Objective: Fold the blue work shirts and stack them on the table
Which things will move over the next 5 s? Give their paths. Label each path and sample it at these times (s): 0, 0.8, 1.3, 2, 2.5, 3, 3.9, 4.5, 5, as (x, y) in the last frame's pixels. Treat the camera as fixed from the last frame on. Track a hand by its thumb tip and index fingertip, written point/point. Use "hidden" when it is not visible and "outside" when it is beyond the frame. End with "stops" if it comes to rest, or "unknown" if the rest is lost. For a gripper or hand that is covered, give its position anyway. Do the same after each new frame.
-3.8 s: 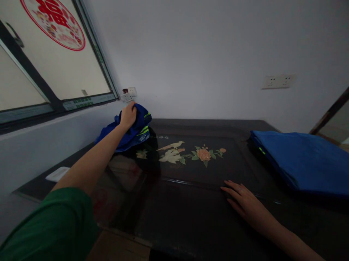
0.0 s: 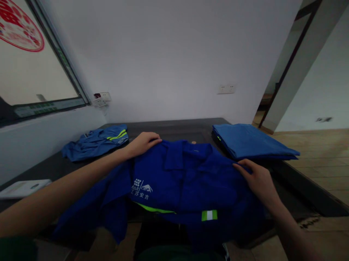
dark blue work shirt with reflective stripe: (177, 192) (178, 108) (154, 96) (170, 181) (168, 203) (166, 210) stops

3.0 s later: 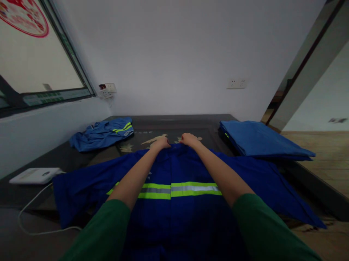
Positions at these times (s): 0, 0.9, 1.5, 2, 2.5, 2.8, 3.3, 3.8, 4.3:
dark blue work shirt with reflective stripe: (172, 203) (171, 202) (171, 202) (170, 202) (170, 200) (171, 195) (171, 196) (171, 193) (168, 172)
left hand: (170, 146)/(169, 144) (162, 142)/(164, 139) (163, 141)/(163, 141) (166, 147)/(169, 147) (169, 153)/(168, 152) (170, 150)/(171, 146) (141, 150)/(141, 149) (141, 136)/(142, 137) (144, 128)/(145, 127)
right hand: (181, 143)/(183, 141) (185, 141)/(183, 139) (184, 143)/(183, 140) (186, 148)/(181, 148) (184, 157)/(180, 150) (182, 154)/(180, 146) (217, 150)/(218, 150) (217, 133)/(217, 131) (205, 127)/(205, 127)

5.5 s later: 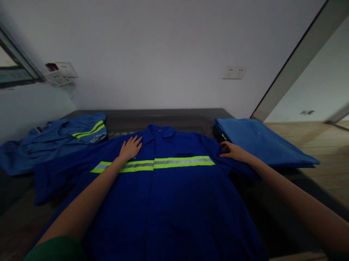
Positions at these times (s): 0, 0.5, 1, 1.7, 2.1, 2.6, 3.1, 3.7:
dark blue work shirt with reflective stripe: (154, 181) (155, 180) (157, 175) stops
left hand: (142, 143)/(142, 137) (142, 142)/(142, 136) (144, 138)/(143, 134) (146, 129)/(145, 125) (152, 128)/(151, 126) (149, 124)/(150, 127) (149, 124)/(150, 124) (158, 131)/(154, 124)
right hand: (220, 156)/(218, 148) (240, 131)/(242, 127) (217, 126)/(216, 125) (176, 125)/(176, 124) (166, 131)/(168, 125) (170, 131)/(169, 125) (169, 131)/(169, 127) (166, 132)/(168, 127)

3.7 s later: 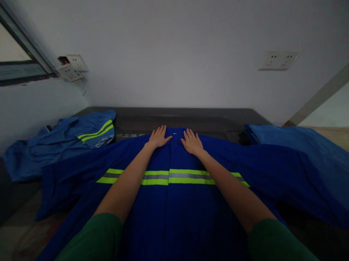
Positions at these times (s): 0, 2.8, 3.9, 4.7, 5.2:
dark blue work shirt with reflective stripe: (168, 194) (167, 199) outside (167, 222) (166, 228)
left hand: (172, 136)/(166, 127) (29, 186)/(31, 169) unknown
right hand: (181, 139)/(183, 132) (103, 210)/(109, 186) unknown

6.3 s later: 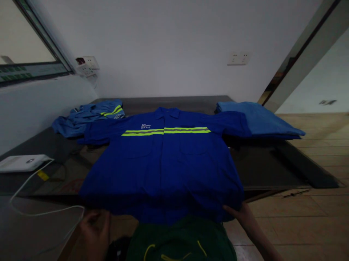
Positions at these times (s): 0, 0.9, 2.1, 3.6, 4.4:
dark blue work shirt with reflective stripe: (163, 150) (163, 151) (167, 152) (166, 152) (154, 155)
left hand: (112, 212)/(104, 210) (167, 210)/(164, 206) (222, 163)/(225, 160) (228, 160)/(234, 154) (152, 159)/(160, 154)
right hand: (223, 205)/(223, 201) (238, 197)/(236, 200) (241, 199)/(244, 205) (241, 218)/(234, 216) (224, 225)/(225, 232)

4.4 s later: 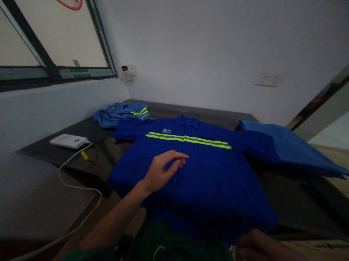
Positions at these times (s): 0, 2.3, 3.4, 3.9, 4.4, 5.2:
dark blue work shirt with reflective stripe: (182, 158) (186, 163) (184, 162) (182, 162) (183, 160) (189, 163)
left hand: (180, 161)/(187, 158) (161, 235)/(169, 229) (149, 201)/(152, 199) (149, 211)/(144, 202) (172, 186)/(171, 178) (180, 191)/(182, 179)
right hand: (239, 250)/(240, 260) (187, 131)/(183, 130) (163, 135)/(167, 130) (164, 125)/(167, 123) (174, 131)/(176, 131) (179, 130)/(178, 125)

